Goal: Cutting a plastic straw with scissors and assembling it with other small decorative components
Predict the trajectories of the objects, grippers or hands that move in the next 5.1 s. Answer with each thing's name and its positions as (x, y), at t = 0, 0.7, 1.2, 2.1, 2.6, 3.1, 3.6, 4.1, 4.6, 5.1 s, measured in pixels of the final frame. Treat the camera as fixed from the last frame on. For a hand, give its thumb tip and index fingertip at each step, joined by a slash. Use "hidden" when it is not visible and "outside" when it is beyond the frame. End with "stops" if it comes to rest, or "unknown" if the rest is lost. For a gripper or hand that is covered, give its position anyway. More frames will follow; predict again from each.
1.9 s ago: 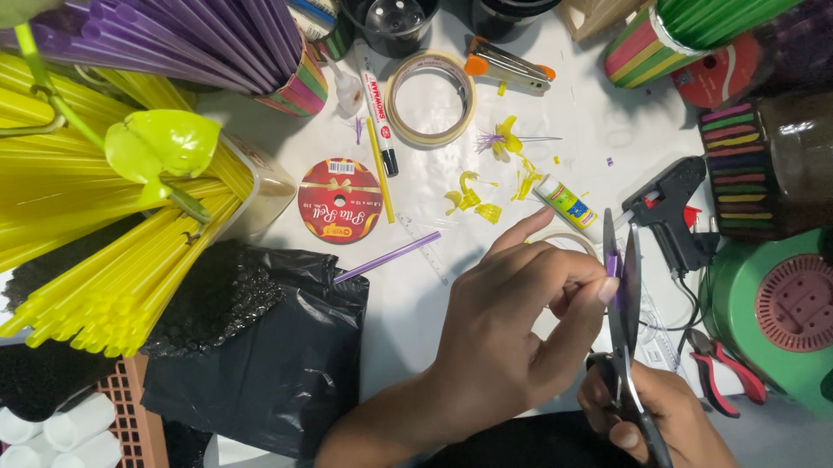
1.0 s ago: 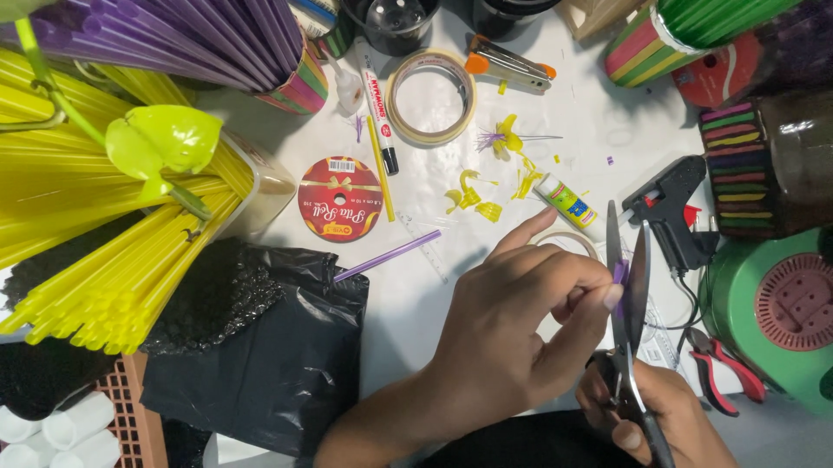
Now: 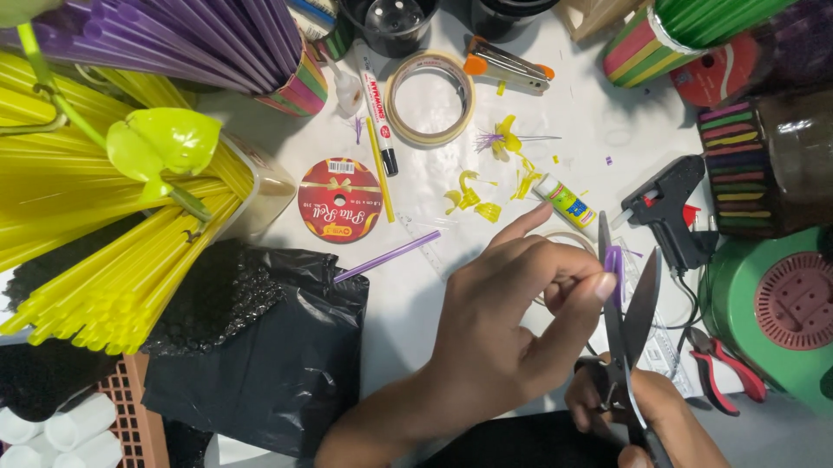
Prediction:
left hand: (599, 281)/(590, 294) (604, 285)/(596, 298) (602, 284)/(592, 299) (602, 285)/(589, 303) (596, 282)/(583, 305) (594, 282)/(583, 305) (585, 268)/(582, 266) (580, 269)/(572, 269) (582, 272)/(572, 275) (580, 273)/(570, 278)
right hand: (639, 442)/(596, 417) (632, 433)/(598, 413) (627, 428)/(609, 415) stops

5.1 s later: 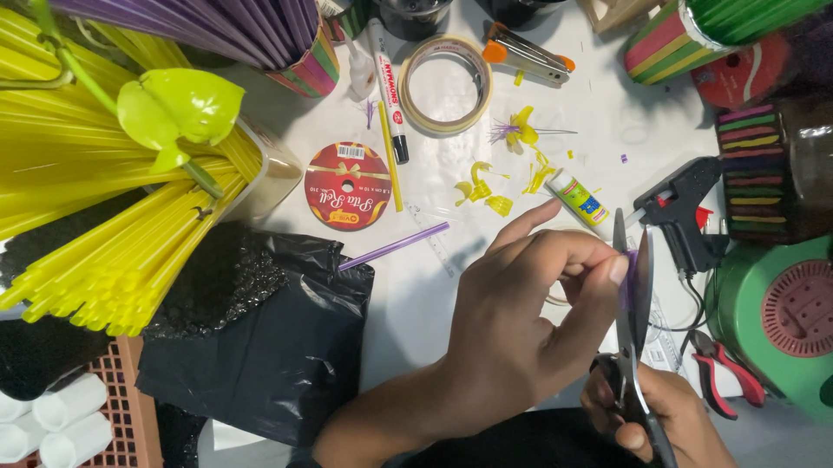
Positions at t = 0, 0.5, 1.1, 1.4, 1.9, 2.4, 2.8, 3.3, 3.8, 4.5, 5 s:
right hand: (631, 429)/(612, 412) (630, 427)/(614, 413) (628, 425)/(614, 420) (628, 423)/(614, 422) (640, 446)/(606, 415) (644, 449)/(604, 415) (635, 440)/(598, 412) (640, 438)/(599, 410) (634, 438)/(600, 410) (632, 431)/(605, 414) (625, 426)/(608, 414)

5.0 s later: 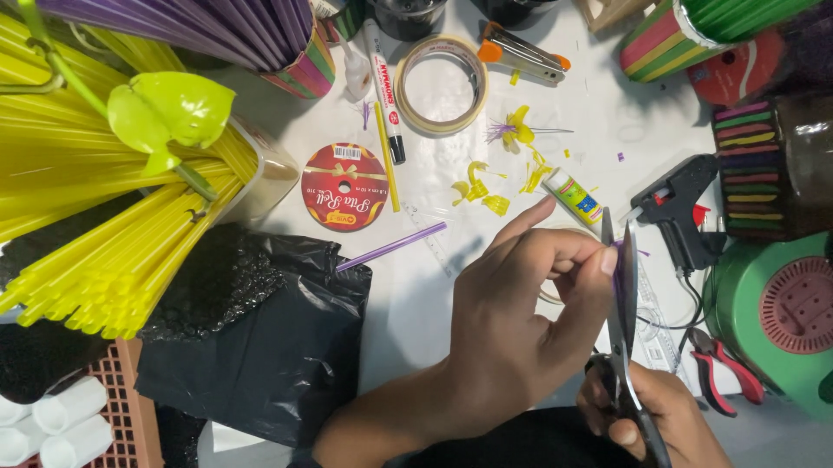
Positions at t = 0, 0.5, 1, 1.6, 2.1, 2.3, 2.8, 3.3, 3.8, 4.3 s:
right hand: (622, 424)/(606, 412) (620, 423)/(612, 416) (623, 422)/(607, 417) (634, 440)/(601, 414) (637, 442)/(595, 412) (635, 441)/(596, 412) (637, 439)/(597, 412) (640, 441)/(595, 411) (635, 434)/(599, 412) (635, 437)/(598, 413)

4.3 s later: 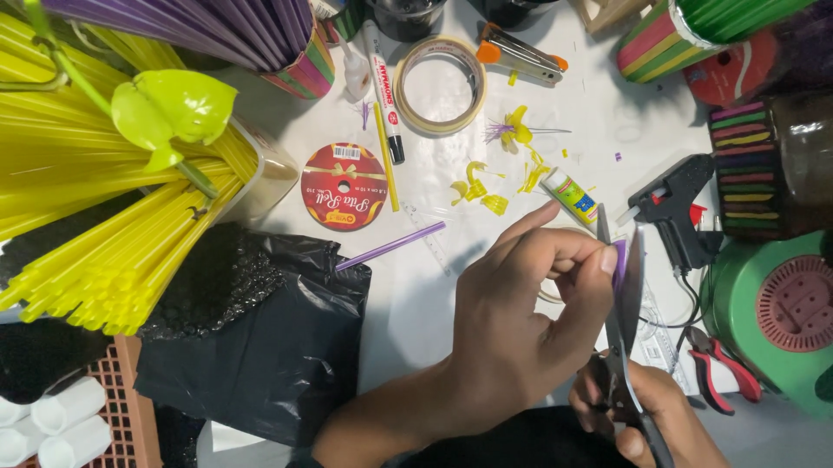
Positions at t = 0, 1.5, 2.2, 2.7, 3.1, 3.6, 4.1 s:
right hand: (633, 433)/(597, 410) (634, 434)/(595, 411) (630, 430)/(599, 412) (627, 426)/(596, 413) (623, 424)/(604, 414) (618, 422)/(606, 413) (633, 427)/(608, 412)

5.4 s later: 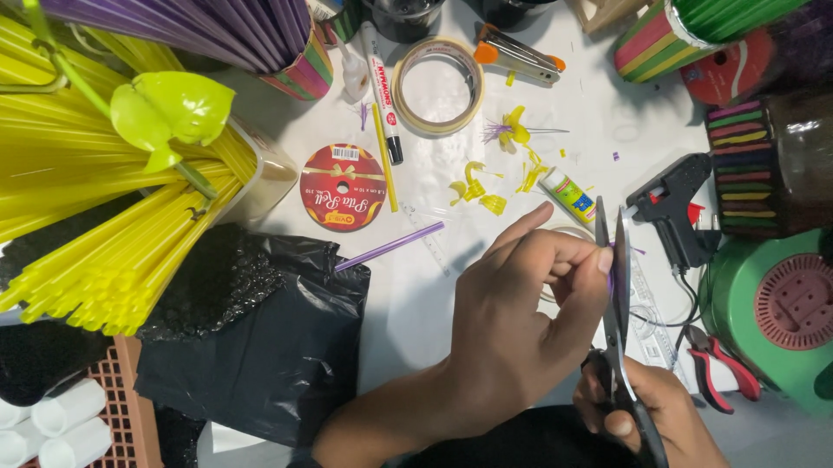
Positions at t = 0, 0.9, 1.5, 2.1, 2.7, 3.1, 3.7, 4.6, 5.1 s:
right hand: (619, 420)/(600, 409) (632, 437)/(589, 410) (626, 434)/(590, 409) (621, 431)/(590, 408) (621, 429)/(590, 407) (619, 433)/(587, 407) (620, 429)/(588, 408) stops

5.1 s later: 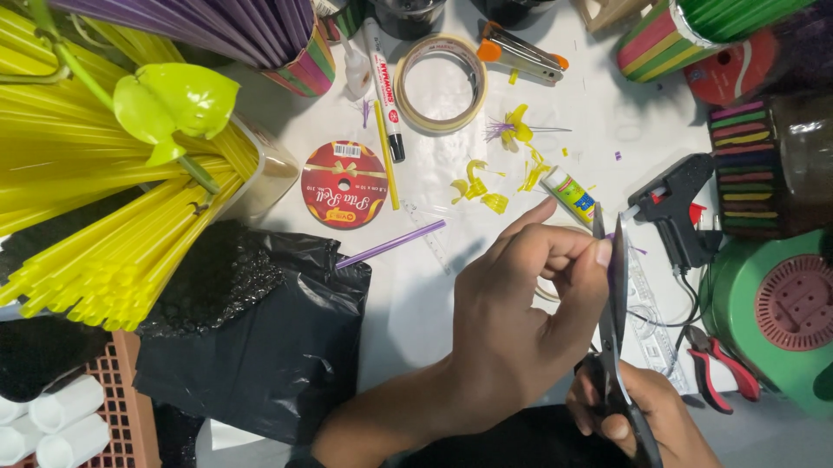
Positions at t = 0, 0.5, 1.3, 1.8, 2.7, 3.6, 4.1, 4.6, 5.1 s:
black-handled scissors: (610, 348) (612, 345) (614, 351) (584, 346) (526, 336) stops
short fringed purple straw piece: (610, 259) (610, 259) (612, 250) (602, 251) (549, 294) (585, 322) (573, 324) (569, 308) (564, 293)
left hand: (599, 250)/(585, 269) (598, 247)/(582, 267) (594, 246)/(583, 257) (578, 236)/(575, 248) (528, 273)/(532, 271) (560, 325)/(556, 311) (554, 326)/(553, 314) (552, 308)/(551, 300) (551, 304)/(547, 295)
right hand: (619, 423)/(593, 411) (612, 415)/(601, 412) (625, 430)/(584, 402) (575, 381)/(611, 332) (543, 321)/(573, 280) (571, 348)/(570, 309) (566, 346)/(571, 303) (562, 321)/(564, 297) (562, 308)/(565, 293)

